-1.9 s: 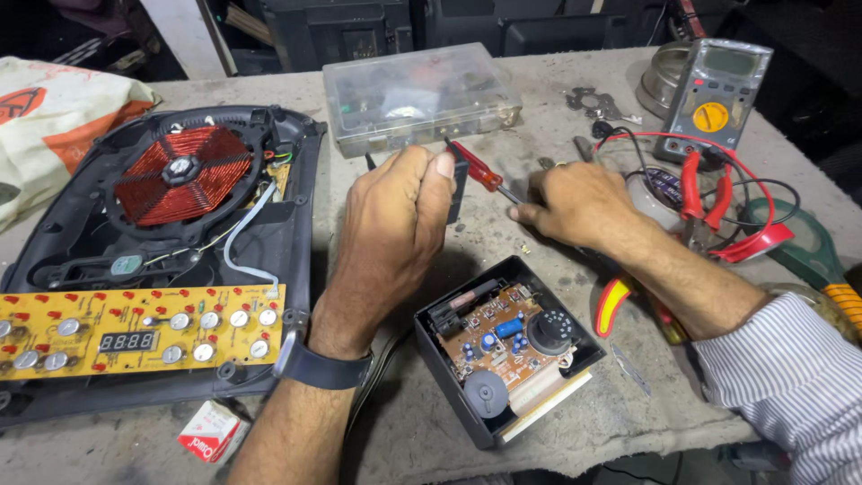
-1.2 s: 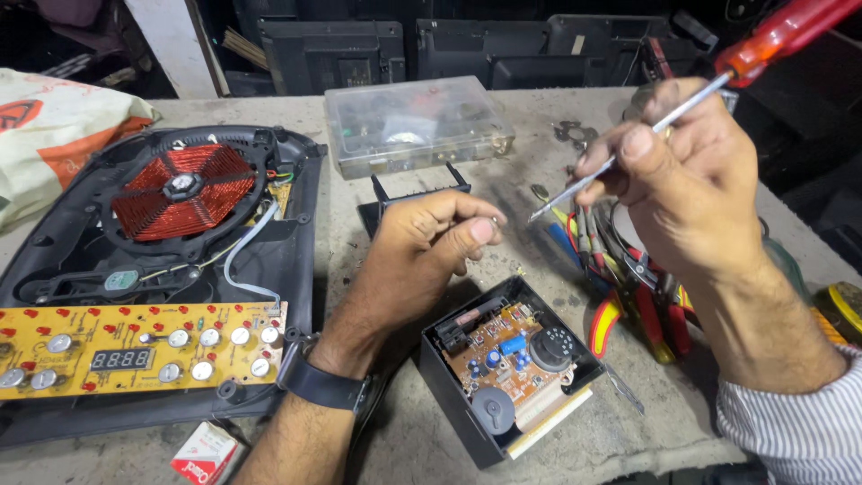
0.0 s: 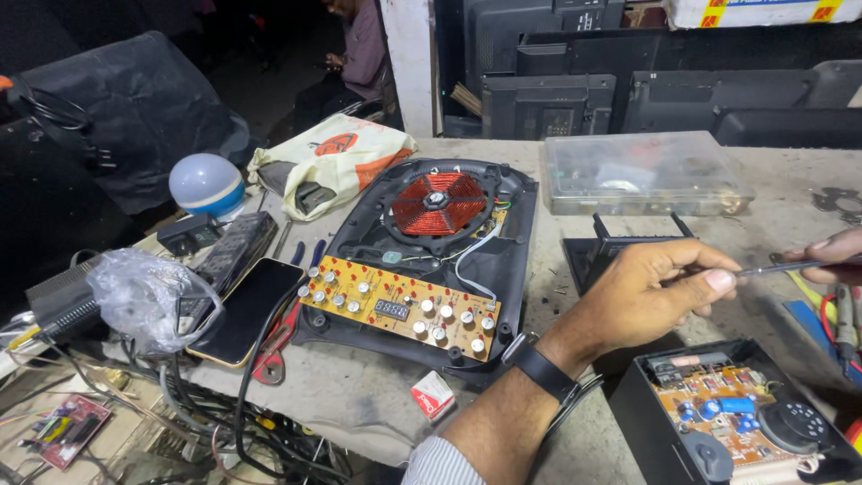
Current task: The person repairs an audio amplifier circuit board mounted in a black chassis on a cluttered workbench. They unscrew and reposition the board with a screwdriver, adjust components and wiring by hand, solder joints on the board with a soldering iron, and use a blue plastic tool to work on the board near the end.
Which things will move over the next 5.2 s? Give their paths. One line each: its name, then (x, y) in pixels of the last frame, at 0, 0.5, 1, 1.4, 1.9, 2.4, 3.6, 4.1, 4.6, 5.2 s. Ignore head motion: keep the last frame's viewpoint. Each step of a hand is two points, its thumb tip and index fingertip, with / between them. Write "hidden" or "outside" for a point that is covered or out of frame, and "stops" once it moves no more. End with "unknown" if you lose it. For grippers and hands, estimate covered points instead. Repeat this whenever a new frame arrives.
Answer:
red-handled screwdriver: (801, 264) (806, 270) (820, 259) outside outside outside outside outside outside outside
black chassis with circuit board: (734, 418) (734, 418) (734, 418) (734, 418) (734, 418) (743, 435) (743, 438) (745, 439) stops
small metal screw: (738, 273) (740, 281) (741, 286) (756, 287) (788, 389) hidden hidden hidden hidden hidden
left hand: (722, 282)/(731, 283) (726, 291)/(732, 293) (729, 298)/(733, 297) (744, 301)/(748, 294) (734, 272)/(768, 272) (771, 315)/(804, 323) (772, 339)/(807, 325) (763, 324)/(789, 324) (762, 289)/(804, 304) (815, 396)/(805, 355)
right hand: (766, 246)/(741, 255) (838, 251)/(825, 246) (836, 223)/(829, 232) (857, 239)/outside outside (815, 383)/(844, 372) (860, 403)/(834, 371) (838, 393)/(830, 384) (801, 392)/(810, 373) (819, 398)/(830, 385)

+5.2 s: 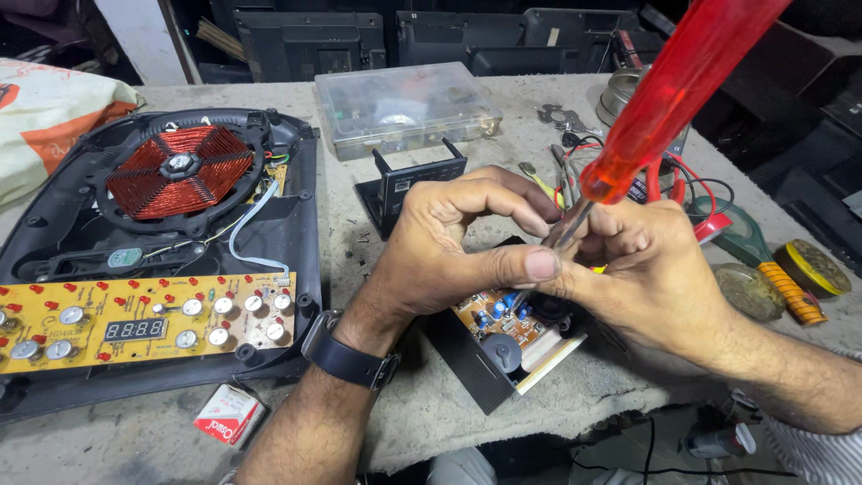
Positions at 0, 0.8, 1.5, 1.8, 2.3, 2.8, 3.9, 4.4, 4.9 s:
red-handled screwdriver: (603, 186) (585, 199) (576, 183) (598, 154) (603, 183) (584, 176) (576, 185) stops
left hand: (543, 272)/(534, 240) (553, 267)/(537, 270) (540, 250)/(556, 265) (522, 210)/(545, 205) (509, 264)/(520, 201) (494, 209)/(535, 213) (481, 203)/(527, 216) (443, 281)/(478, 225) (458, 288)/(479, 246)
right hand: (549, 272)/(553, 260) (630, 153)/(623, 54) (610, 145)/(622, 66) (632, 119)/(605, 83) (611, 140)/(664, 19) (595, 127)/(626, 4) (610, 161)/(613, 20) (578, 165)/outside (566, 174)/outside

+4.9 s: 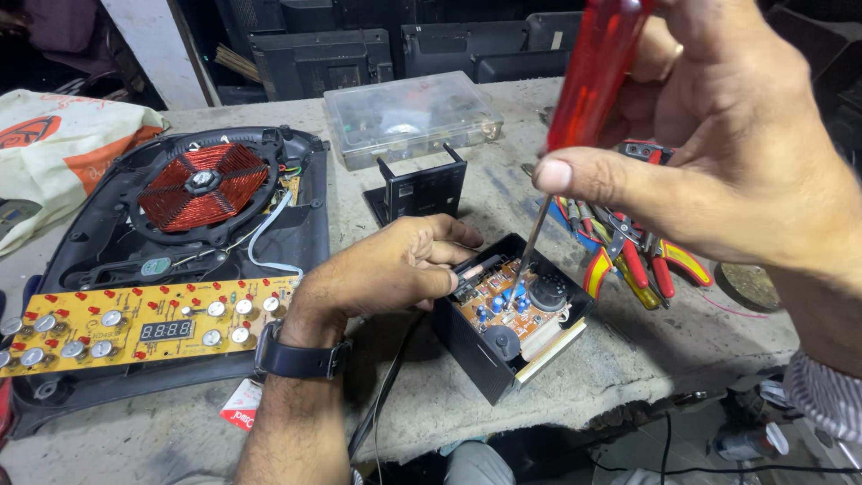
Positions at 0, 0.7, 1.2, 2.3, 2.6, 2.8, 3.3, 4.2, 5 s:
red-handled screwdriver: (555, 178) (558, 172) (547, 178) (551, 187) (557, 193) (598, 204) (700, 87) (491, 217) (491, 217)
left hand: (462, 283)/(482, 244) (465, 290)/(484, 255) (463, 293)/(481, 256) (467, 294)/(484, 257) (467, 295)/(487, 261) (466, 294)/(486, 268) stops
right hand: (548, 167)/outside (550, 169)/(587, 11) (547, 168)/(547, 16) (568, 167)/(583, 10) (577, 170)/outside (620, 171)/(652, 3) (777, 38)/(736, 42) (594, 325)/(587, 293) (600, 318)/(586, 266)

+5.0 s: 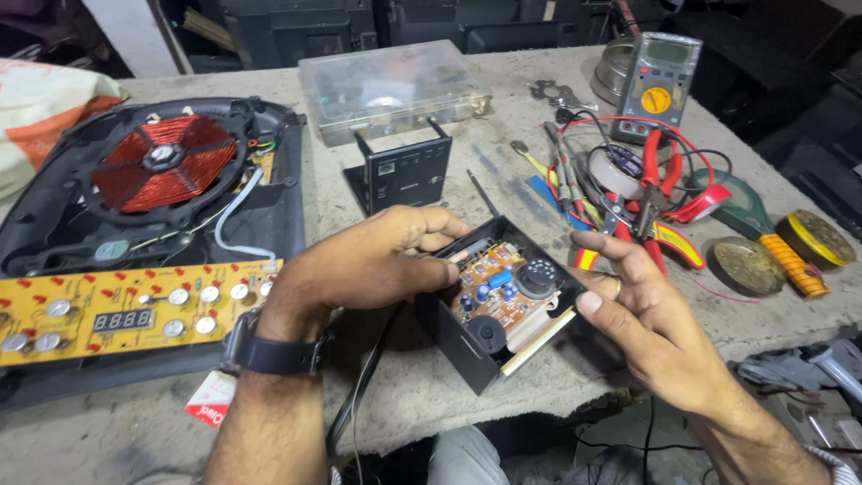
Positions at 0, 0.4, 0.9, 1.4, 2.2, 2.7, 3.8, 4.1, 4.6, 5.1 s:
left hand: (452, 276)/(478, 253) (471, 260)/(470, 210) (484, 348)/(436, 211) (475, 339)/(432, 215) (491, 352)/(452, 251) (471, 348)/(523, 311) (474, 358)/(445, 254) (521, 397)/(462, 349) (511, 364)/(457, 325) (520, 367)/(476, 331)
right hand: (589, 301)/(577, 247) (590, 293)/(607, 236) (557, 321)/(551, 234) (527, 362)/(600, 220) (490, 356)/(565, 240) (489, 355)/(559, 251) (537, 373)/(591, 257) (522, 400)/(562, 281) (526, 392)/(565, 292) (571, 341)/(631, 240)

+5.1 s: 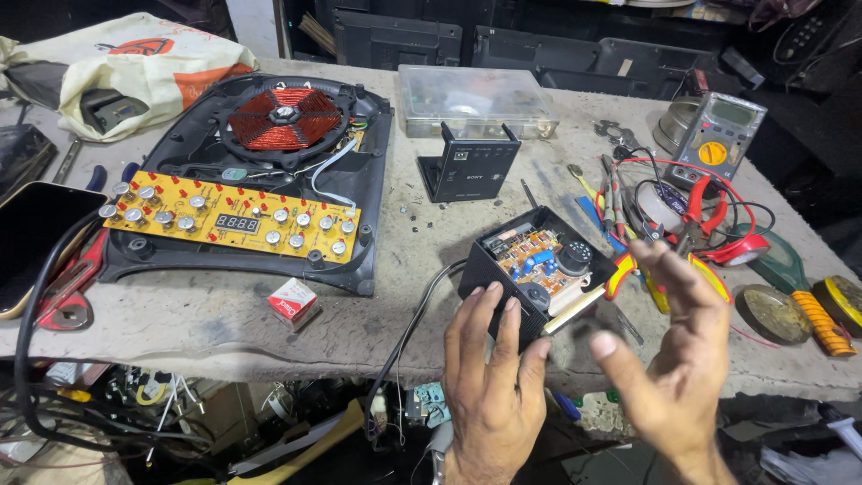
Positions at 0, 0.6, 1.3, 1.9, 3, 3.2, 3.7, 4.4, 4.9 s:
black chassis with circuit board: (533, 276) (517, 265) (512, 267) (508, 264) (488, 263) (482, 262) (479, 251) (489, 250) (488, 249)
left hand: (545, 347)/(515, 302) (468, 321)/(473, 267) (469, 318)/(461, 259) (484, 333)/(499, 292) (497, 326)/(502, 295) (493, 320)/(497, 294) (484, 293)/(495, 257) (462, 306)/(483, 293) (476, 318)/(481, 296)
right hand: (596, 331)/(667, 252) (580, 317)/(555, 257) (589, 325)/(558, 265) (539, 324)/(558, 295) (553, 308)/(555, 296) (556, 307)/(547, 290) (553, 276)/(541, 261) (551, 297)/(543, 277) (548, 302)/(536, 278)

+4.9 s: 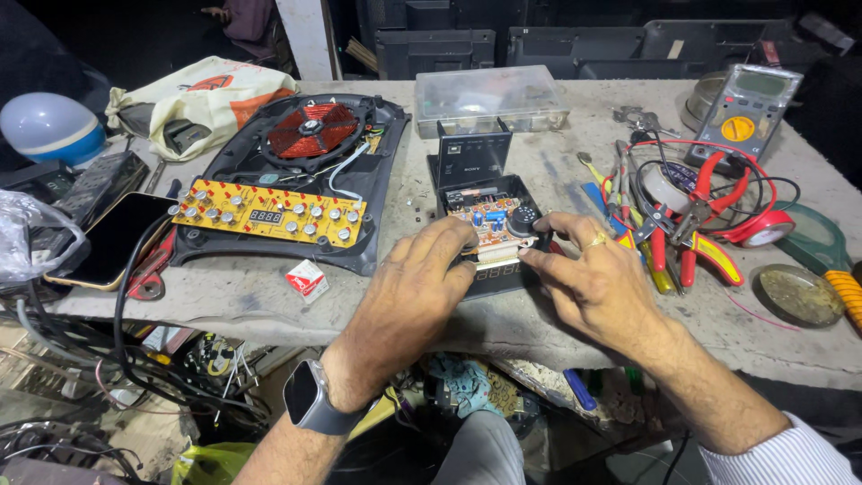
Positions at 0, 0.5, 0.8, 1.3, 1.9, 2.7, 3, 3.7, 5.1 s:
black chassis with circuit board: (490, 234) (493, 232) (489, 235) (496, 235) (493, 234) (499, 250) stops
left hand: (458, 290)/(463, 271) (483, 267)/(482, 238) (476, 269)/(484, 254) (487, 266)/(492, 250) (466, 261)/(467, 236) (156, 436)/(94, 421) (142, 426)/(74, 408) (244, 420)/(246, 430) (439, 93)/(463, 117)
right hand: (541, 280)/(526, 257) (517, 270)/(529, 256) (518, 261)/(530, 255) (517, 262)/(528, 251) (565, 257)/(579, 221) unknown

